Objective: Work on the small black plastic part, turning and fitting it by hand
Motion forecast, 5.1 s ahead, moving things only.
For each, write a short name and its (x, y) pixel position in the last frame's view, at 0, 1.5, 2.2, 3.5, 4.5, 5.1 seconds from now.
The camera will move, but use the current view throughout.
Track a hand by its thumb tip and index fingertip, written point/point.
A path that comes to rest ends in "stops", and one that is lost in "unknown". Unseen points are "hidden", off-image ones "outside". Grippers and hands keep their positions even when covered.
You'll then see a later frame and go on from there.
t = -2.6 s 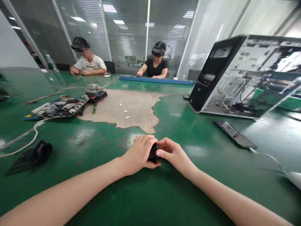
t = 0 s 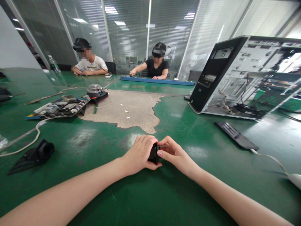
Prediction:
right hand: (158, 152)/(160, 148) (158, 155)/(160, 148) (159, 160)/(162, 148) (158, 154)/(159, 149) (156, 162)/(158, 148) (156, 163)/(158, 150)

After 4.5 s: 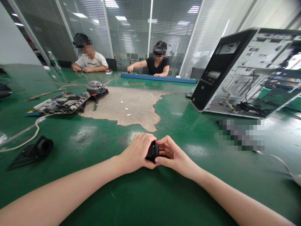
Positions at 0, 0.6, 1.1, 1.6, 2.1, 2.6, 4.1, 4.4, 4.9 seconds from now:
right hand: (156, 161)/(159, 147) (157, 162)/(159, 148) (157, 155)/(158, 146) (157, 153)/(159, 145) (157, 153)/(160, 147) (156, 161)/(159, 147) (157, 153)/(159, 145) (156, 161)/(160, 147) (157, 153)/(157, 145)

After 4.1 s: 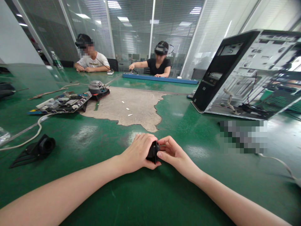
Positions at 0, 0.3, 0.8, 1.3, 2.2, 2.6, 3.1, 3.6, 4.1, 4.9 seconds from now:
right hand: (158, 153)/(160, 146) (157, 162)/(161, 148) (158, 153)/(158, 146) (158, 152)/(160, 146) (157, 156)/(159, 146) (158, 154)/(161, 147) (159, 157)/(161, 147) (157, 162)/(160, 147) (157, 155)/(159, 146) (157, 159)/(161, 147)

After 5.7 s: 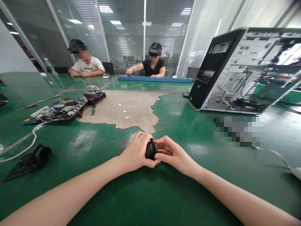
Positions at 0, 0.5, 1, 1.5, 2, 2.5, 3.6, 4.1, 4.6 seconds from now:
left hand: (157, 160)/(154, 143) (159, 162)/(156, 143) (159, 161)/(156, 142) (149, 163)/(156, 141) (151, 160)/(154, 141) (152, 154)/(155, 141) (153, 162)/(157, 140) (152, 164)/(155, 142) (155, 167)/(156, 142)

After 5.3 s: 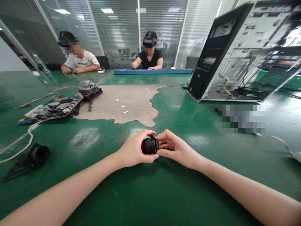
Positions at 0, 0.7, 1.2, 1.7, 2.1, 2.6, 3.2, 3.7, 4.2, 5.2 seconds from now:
small black plastic part: (150, 146) (151, 146) (150, 146) (150, 146) (150, 145) (150, 144) (150, 141) (150, 140) stops
left hand: (156, 157)/(157, 135) (156, 157)/(156, 135) (156, 157)/(156, 135) (156, 157)/(156, 135) (157, 156)/(157, 135) (157, 155)/(156, 134) (158, 149)/(156, 133) (158, 148)/(156, 133) stops
right hand: (158, 153)/(159, 141) (158, 152)/(159, 142) (158, 154)/(158, 142) (158, 150)/(157, 141) (158, 147)/(157, 141) (158, 149)/(158, 142) (158, 146)/(158, 139) (158, 148)/(158, 139) (158, 149)/(158, 139) (157, 146)/(154, 134)

